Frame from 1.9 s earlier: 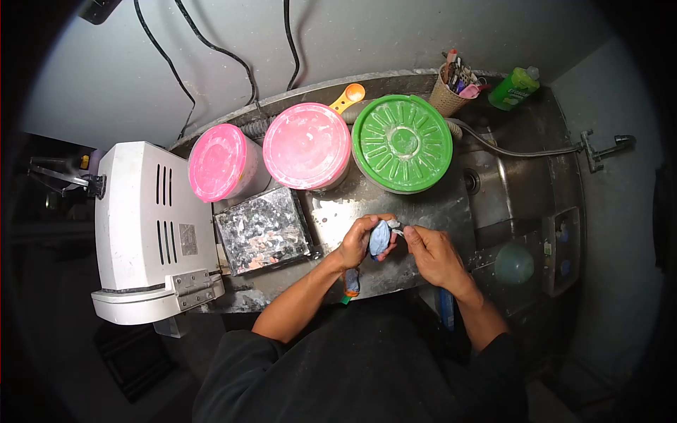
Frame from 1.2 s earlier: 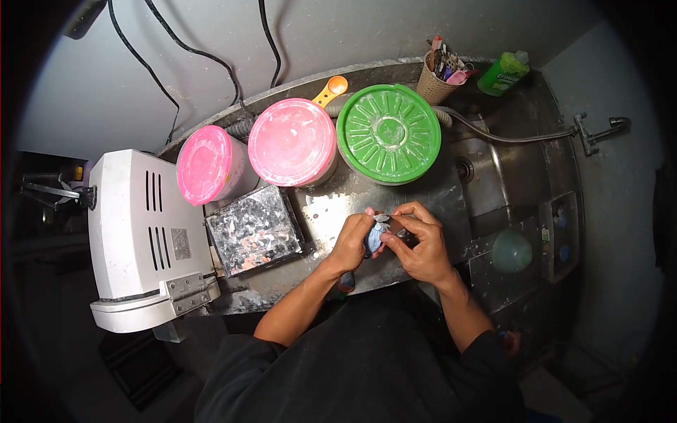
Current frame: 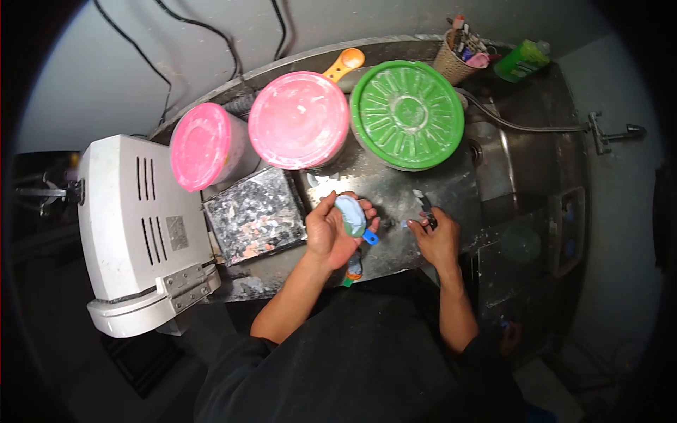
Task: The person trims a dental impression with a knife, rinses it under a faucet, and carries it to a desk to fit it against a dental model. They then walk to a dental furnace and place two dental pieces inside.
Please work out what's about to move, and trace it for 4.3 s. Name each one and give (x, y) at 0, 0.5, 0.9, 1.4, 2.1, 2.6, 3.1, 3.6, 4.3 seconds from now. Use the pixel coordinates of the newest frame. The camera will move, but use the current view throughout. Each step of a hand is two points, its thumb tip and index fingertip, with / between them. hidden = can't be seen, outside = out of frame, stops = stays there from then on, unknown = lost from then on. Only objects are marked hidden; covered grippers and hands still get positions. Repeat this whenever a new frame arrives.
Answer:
green impression tray with blue handle: (357, 226) (329, 221) (324, 223) (315, 223) (315, 224) (309, 239) (281, 228) (277, 225) (270, 229)
light blue dental cast: (350, 213) (325, 207) (318, 212) (314, 211) (314, 213) (310, 229) (296, 228) (285, 223) (276, 225)
black-handled plaster knife: (426, 210) (346, 242) (343, 239) (334, 235) (333, 234) (345, 242) (359, 228) (320, 253) (301, 253)
left hand: (332, 192)/(354, 196) (297, 189)/(324, 190) (295, 206)/(316, 198) (292, 201)/(316, 198) (292, 208)/(320, 190) (300, 232)/(320, 189) (279, 254)/(246, 198) (259, 201)/(272, 208) (252, 205)/(266, 212)
right hand: (413, 220)/(422, 217) (353, 254)/(355, 242) (348, 249)/(350, 239) (341, 248)/(347, 241) (339, 246)/(341, 240) (322, 252)/(334, 243) (320, 245)/(327, 227) (306, 263)/(315, 250) (310, 267)/(321, 263)

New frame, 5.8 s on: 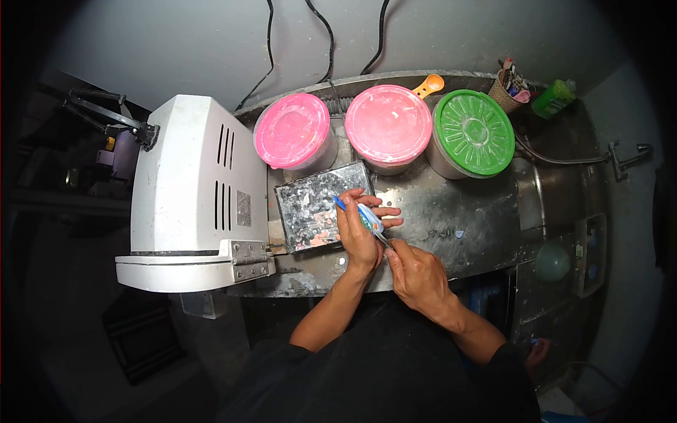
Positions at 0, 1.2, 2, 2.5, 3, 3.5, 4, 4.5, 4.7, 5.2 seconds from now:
green impression tray with blue handle: (363, 218) (345, 229) (349, 223) (339, 221) (341, 217) (335, 210) (334, 212) (334, 223) stops
light blue dental cast: (371, 217) (350, 245) (348, 240) (337, 237) (342, 234) (338, 225) (336, 225) (338, 215) stops
black-handled plaster knife: (385, 242) (367, 239) (369, 232) (359, 242) (361, 242) (375, 227) (360, 242) (364, 228) stops
left hand: (345, 198)/(362, 196) (330, 221)/(366, 206) (328, 202)/(366, 202) (312, 203)/(352, 201) (319, 197)/(351, 208) (309, 191)/(343, 198) (317, 191)/(336, 197) (313, 200)/(326, 202) (311, 201)/(326, 202) (306, 203)/(324, 202)
right hand: (391, 255)/(393, 249) (372, 247)/(379, 247) (374, 237)/(382, 248) (364, 248)/(372, 255) (364, 246)/(368, 249) (379, 235)/(382, 246) (373, 253)/(370, 242) (379, 241)/(374, 223) (381, 239)/(375, 222) (371, 244)/(370, 231)

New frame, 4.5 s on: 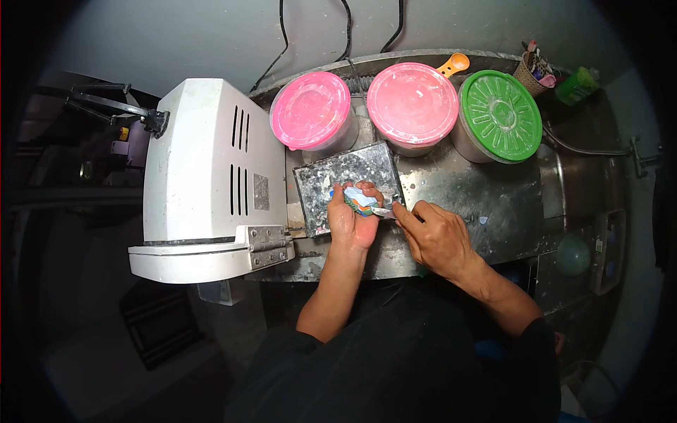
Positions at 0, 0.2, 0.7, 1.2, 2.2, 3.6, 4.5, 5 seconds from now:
light blue dental cast: (360, 198) (358, 197) (360, 199) (358, 200) (355, 202) (358, 226) stops
black-handled plaster knife: (388, 213) (387, 213) (384, 215) (376, 218) (371, 219) (370, 218) (376, 213) (383, 210)
left hand: (334, 182)/(348, 184) (331, 183)/(347, 185) (326, 185)/(345, 185) (324, 195)/(344, 185) (325, 201)/(344, 183) (330, 206)/(355, 203) (336, 196)/(367, 202) (351, 192)/(375, 206)
right hand: (403, 227)/(399, 208) (405, 224)/(400, 206) (395, 230)/(393, 216) (387, 233)/(385, 212) (383, 235)/(380, 217) (378, 225)/(388, 233) (377, 221)/(389, 226) (385, 215)/(406, 218)

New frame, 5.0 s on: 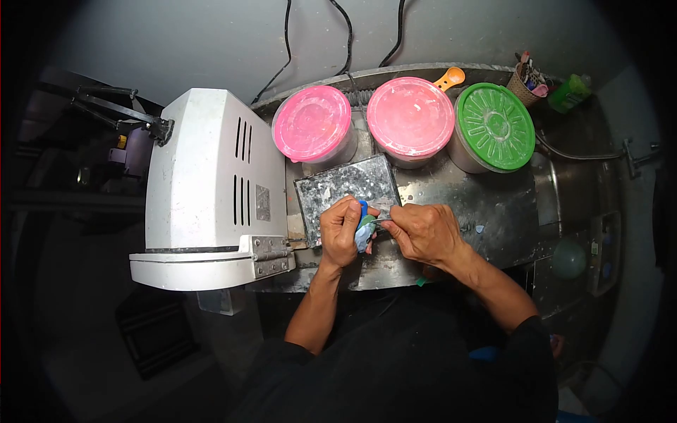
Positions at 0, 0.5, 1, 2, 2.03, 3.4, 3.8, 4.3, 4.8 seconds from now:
green impression tray with blue handle: (366, 220) (364, 219) (365, 223) (350, 218) (350, 218) (367, 220) (370, 221) (373, 222) (377, 223)
light blue dental cast: (364, 236) (365, 238) (366, 239) (356, 211) (357, 211) (375, 222) (377, 221) (379, 222) (383, 223)
black-handled plaster knife: (384, 220) (384, 218) (382, 221) (374, 233) (375, 233) (396, 210) (399, 211) stops
left hand: (353, 202)/(375, 216) (343, 199)/(372, 210) (352, 202)/(376, 215) (330, 192)/(343, 197) (329, 192)/(342, 197) (354, 199)/(374, 200) (360, 198)/(378, 207) (361, 198)/(381, 208) (367, 197)/(385, 209)
right hand: (385, 224)/(406, 227) (382, 225)/(400, 222) (383, 228)/(406, 227) (384, 247)/(387, 238) (384, 245)/(387, 235) (381, 234)/(385, 224) (383, 235)/(384, 224) (384, 235)/(386, 225) (387, 235)/(390, 226)

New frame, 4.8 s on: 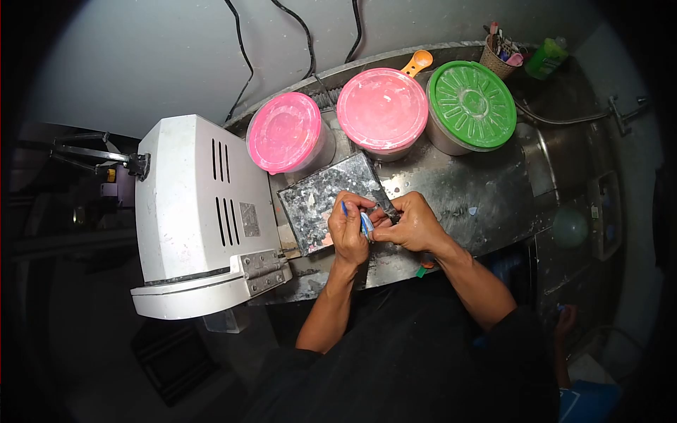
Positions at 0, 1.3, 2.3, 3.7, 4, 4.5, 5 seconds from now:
green impression tray with blue handle: (362, 224) (364, 222) (358, 223) (536, 158) (551, 139) (567, 127) (564, 119)
light blue dental cast: (368, 223) (370, 220) (385, 213) (564, 152) (586, 130) (619, 126) (573, 121)
black-handled plaster knife: (388, 208) (389, 199) (412, 225) (571, 174) (587, 157) (625, 145) (586, 140)
left hand: (348, 200)/(369, 208) (352, 195)/(374, 204) (335, 190)/(362, 195) (528, 138)/(538, 143) (544, 123)/(552, 126) (561, 112)/(569, 116) (565, 109)/(566, 110)
right hand: (375, 235)/(377, 224) (376, 233)/(375, 221) (397, 210)/(387, 215) (570, 155)/(563, 154) (588, 134)/(586, 134) (620, 130)/(622, 129) (575, 126)/(575, 126)

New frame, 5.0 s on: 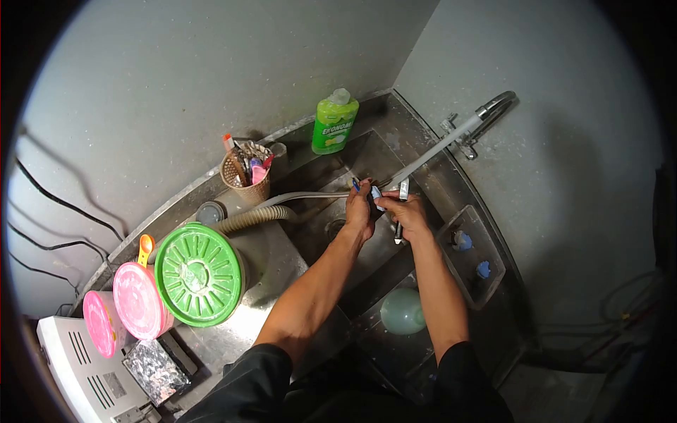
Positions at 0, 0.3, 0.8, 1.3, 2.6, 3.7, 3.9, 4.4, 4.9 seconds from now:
green impression tray with blue handle: (366, 195) (363, 192) (359, 233) (317, 258) (192, 370) (138, 403) (133, 399) (126, 393) (135, 396)
light blue dental cast: (377, 195) (376, 196) (415, 187) (469, 150) (203, 361) (149, 402) (143, 396) (133, 390) (143, 391)
black-handled plaster knife: (402, 208) (401, 208) (437, 204) (485, 166) (291, 293) (298, 319) (298, 319) (298, 319) hidden
left hand: (364, 182)/(370, 179) (366, 179)/(368, 180) (359, 217)/(362, 219) (308, 238)/(320, 236) (201, 365)/(202, 365) (142, 400)/(141, 394) (133, 393)/(136, 390) (126, 388)/(134, 389) (137, 391)/(139, 390)
right hand: (378, 202)/(382, 198) (380, 201)/(384, 198) (419, 198)/(423, 190) (466, 160)/(471, 151) (293, 303)/(292, 295) (307, 264)/(310, 255) (420, 175)/(424, 156) (450, 131)/(457, 111) (453, 115)/(459, 108)

